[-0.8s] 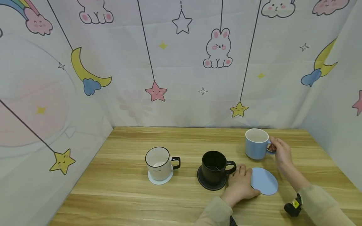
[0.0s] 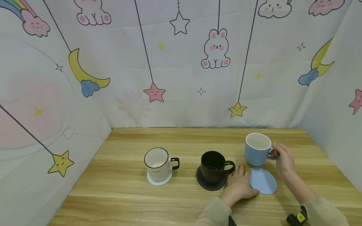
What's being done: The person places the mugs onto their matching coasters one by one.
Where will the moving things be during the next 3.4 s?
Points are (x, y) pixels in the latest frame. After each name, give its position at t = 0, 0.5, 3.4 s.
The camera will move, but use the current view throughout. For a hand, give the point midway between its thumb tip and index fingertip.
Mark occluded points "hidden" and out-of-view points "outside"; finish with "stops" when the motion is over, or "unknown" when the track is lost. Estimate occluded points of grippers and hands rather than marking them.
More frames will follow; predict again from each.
light blue mug: (258, 149) (261, 154) (267, 172)
right hand: (271, 146) (273, 151) (279, 168)

